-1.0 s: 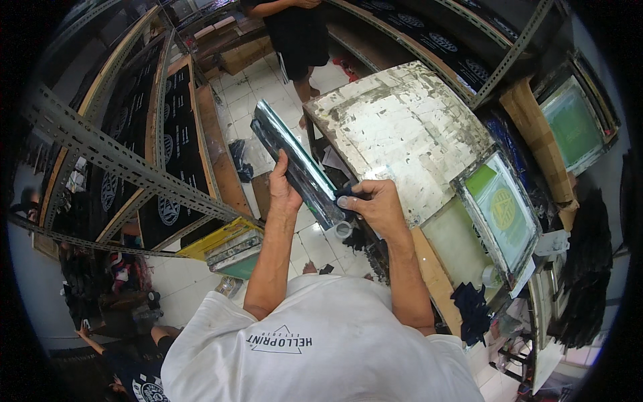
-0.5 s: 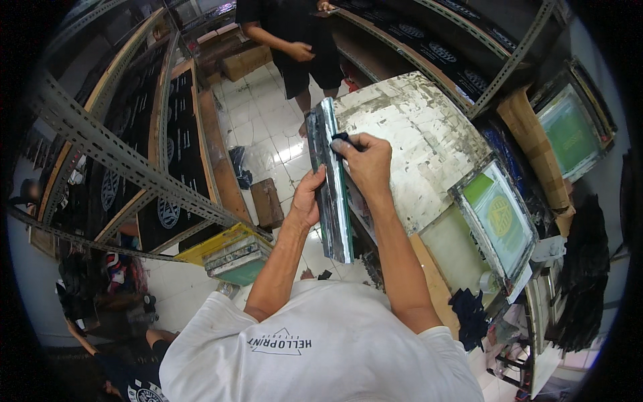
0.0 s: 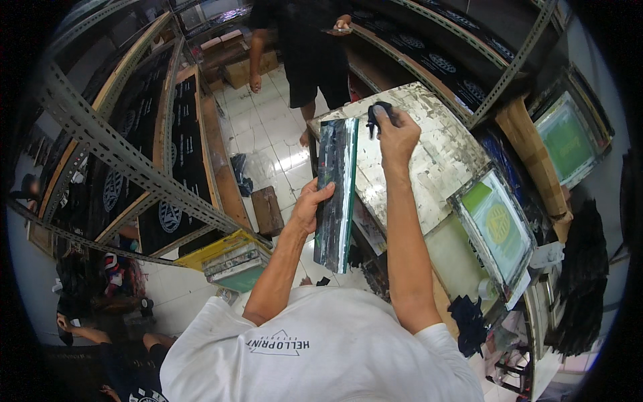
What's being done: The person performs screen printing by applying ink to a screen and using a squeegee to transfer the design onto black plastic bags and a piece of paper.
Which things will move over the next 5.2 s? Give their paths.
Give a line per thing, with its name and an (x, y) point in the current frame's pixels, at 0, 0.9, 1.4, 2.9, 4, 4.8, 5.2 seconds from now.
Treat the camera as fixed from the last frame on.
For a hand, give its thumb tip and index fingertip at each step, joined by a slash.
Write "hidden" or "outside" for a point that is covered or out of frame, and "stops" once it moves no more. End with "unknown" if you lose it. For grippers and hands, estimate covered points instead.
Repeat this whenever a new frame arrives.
metal squeegee with green blade: (336, 195) (324, 187) (303, 185) (291, 176) (256, 225) (280, 263) (307, 270)
small dark cleaning rag: (379, 115) (346, 150) (341, 188) (307, 170) (340, 210) hidden hidden
left hand: (334, 182)/(340, 179) (324, 179)/(323, 176) (295, 169)/(293, 170) (277, 162)/(291, 164) (253, 217)/(258, 216) (277, 258)/(276, 259) (310, 273)/(306, 275)
right hand: (374, 109)/(377, 109) (334, 148)/(334, 152) (328, 187)/(330, 190) (293, 171)/(298, 169) (333, 210)/(338, 209) (321, 245)/(324, 239) (310, 299)/(312, 278)

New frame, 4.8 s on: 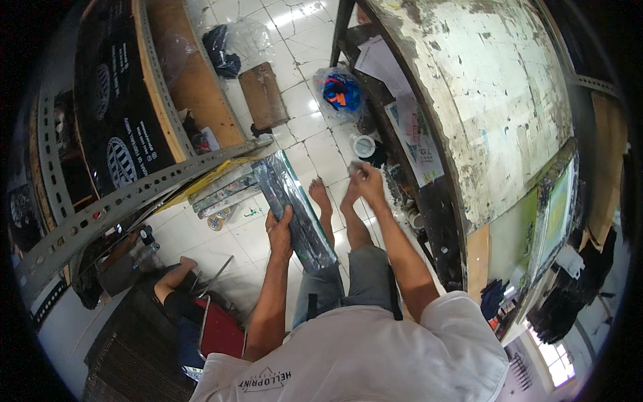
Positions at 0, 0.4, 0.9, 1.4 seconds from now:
metal squeegee with green blade: (294, 211) (328, 205) (380, 210) hidden
left hand: (289, 206)/(288, 203) (332, 209)/(326, 209) (337, 247)/(324, 237) (321, 269)/(314, 248)
right hand: (349, 171)/(353, 160) (334, 249)/(337, 222) (371, 240)/(384, 221) (414, 209)/(427, 202)

